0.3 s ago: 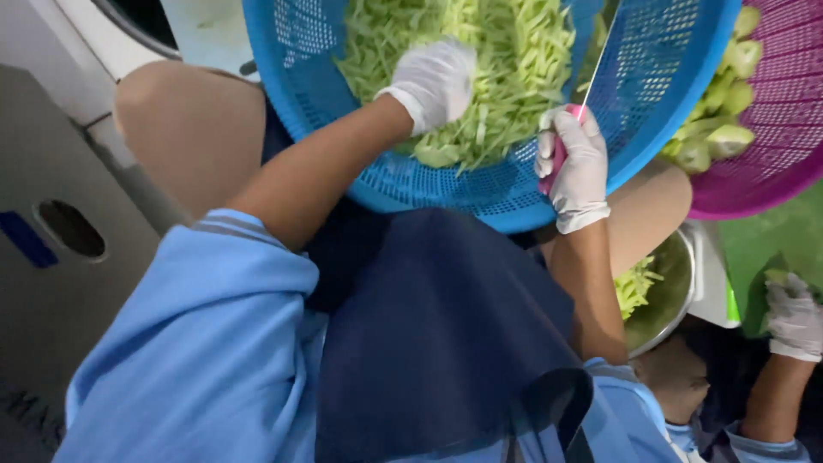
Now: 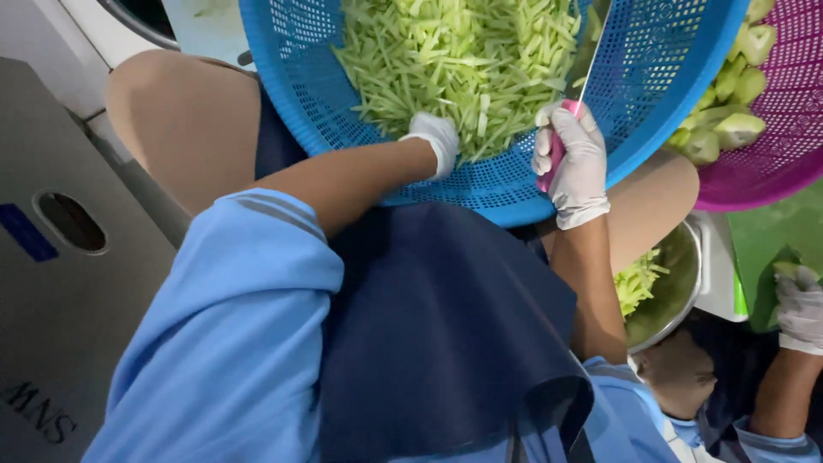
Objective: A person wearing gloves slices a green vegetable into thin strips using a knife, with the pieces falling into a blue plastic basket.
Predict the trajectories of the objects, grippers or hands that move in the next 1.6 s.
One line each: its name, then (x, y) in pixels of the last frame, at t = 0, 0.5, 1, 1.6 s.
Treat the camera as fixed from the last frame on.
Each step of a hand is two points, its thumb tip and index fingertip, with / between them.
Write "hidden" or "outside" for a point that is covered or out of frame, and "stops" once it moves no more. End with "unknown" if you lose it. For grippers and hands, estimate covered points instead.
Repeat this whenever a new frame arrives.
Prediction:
pink-handled knife: (581, 87) (571, 83) (495, 106) (508, 91)
piece of green vegetable: hidden (461, 100) (478, 16) (485, 32)
pile of sliced green vegetable strips: (457, 64) (448, 42) stops
left hand: (447, 151)/(441, 150) (457, 98)/(449, 99) (459, 11)/(475, 14) (485, 10)/(484, 50)
right hand: (560, 109)/(550, 115) (553, 116)/(542, 124) (486, 153)/(485, 151) (493, 138)/(492, 144)

